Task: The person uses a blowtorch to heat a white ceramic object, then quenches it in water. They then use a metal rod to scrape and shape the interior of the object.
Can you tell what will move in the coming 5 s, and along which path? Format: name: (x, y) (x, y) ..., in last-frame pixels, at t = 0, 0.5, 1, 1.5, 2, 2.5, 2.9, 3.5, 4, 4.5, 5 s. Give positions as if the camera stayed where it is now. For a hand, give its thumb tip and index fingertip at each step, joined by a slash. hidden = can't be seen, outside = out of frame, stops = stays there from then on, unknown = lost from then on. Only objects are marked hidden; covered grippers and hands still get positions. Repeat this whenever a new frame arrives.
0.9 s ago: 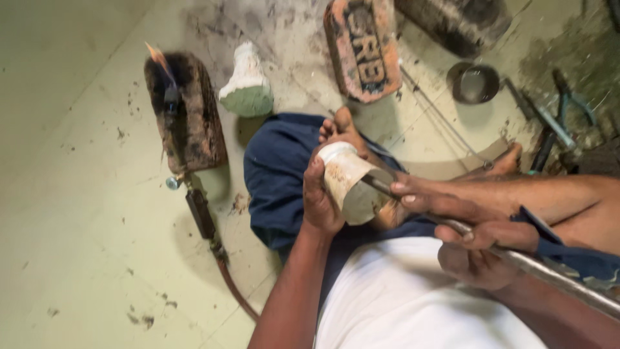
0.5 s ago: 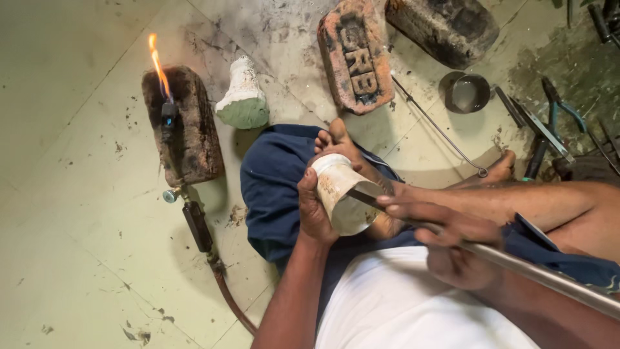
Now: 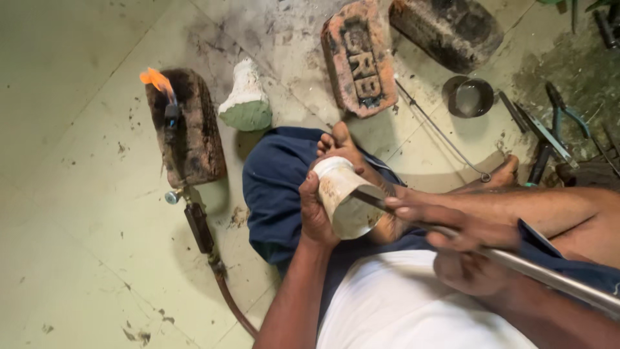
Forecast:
white cup-shaped ceramic vessel: (347, 197) (344, 197) (347, 196) (351, 192) (349, 192) (347, 194) (347, 194) (346, 194) (349, 195) (353, 201) (399, 203)
long thick metal rod: (492, 254) (492, 256) (492, 262) (493, 264) (496, 273) (497, 267) (495, 260) (500, 265) (499, 267) (538, 256) (444, 246)
left hand: (308, 176)/(335, 157) (306, 176)/(335, 158) (311, 174)/(335, 155) (315, 171)/(337, 154) (314, 172)/(333, 150) (310, 173)/(334, 153) (311, 172)/(332, 148) (311, 173)/(335, 153) (311, 174)/(336, 154) (320, 185)/(336, 155) (421, 235)/(358, 146)
right hand: (429, 245)/(424, 247) (432, 245)/(438, 250) (431, 250)/(428, 248) (439, 260)/(431, 259) (425, 259)/(418, 251) (414, 241)/(403, 240) (437, 245)/(430, 242) (423, 231)/(414, 235) (428, 244)/(420, 244) (459, 259)/(442, 239) (453, 260)/(440, 242)

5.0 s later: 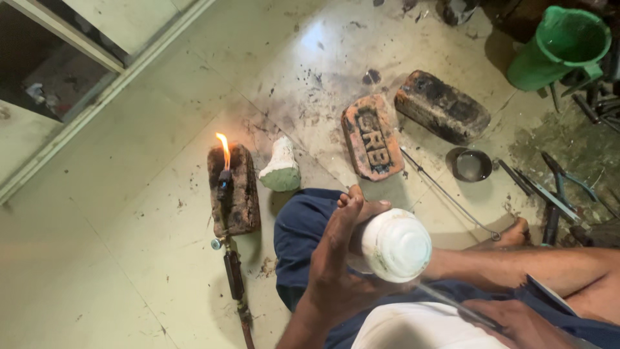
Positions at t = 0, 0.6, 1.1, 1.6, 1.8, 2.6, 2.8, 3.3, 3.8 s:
white cup-shaped ceramic vessel: (389, 246) (412, 263) (406, 270) (405, 289) (409, 288) (452, 292) (458, 295) (463, 299) (467, 304)
long thick metal rod: (467, 310) (453, 297) hidden hidden hidden hidden hidden hidden hidden
left hand: (415, 278)/(354, 202) (422, 276)/(408, 232) (437, 297)/(373, 220) (390, 302)/(389, 227) (384, 298)/(395, 223) (399, 311)/(422, 238) (422, 324)/(432, 244) (436, 328)/(437, 253) (456, 338)/(435, 250)
right hand: (477, 326)/(462, 306) (463, 319)/(451, 290) (461, 307)/(450, 272) (442, 335)/(437, 244) outside/(418, 251) (453, 345)/(481, 287) (458, 340)/(488, 294) (461, 343)/(490, 295) outside/(489, 279)

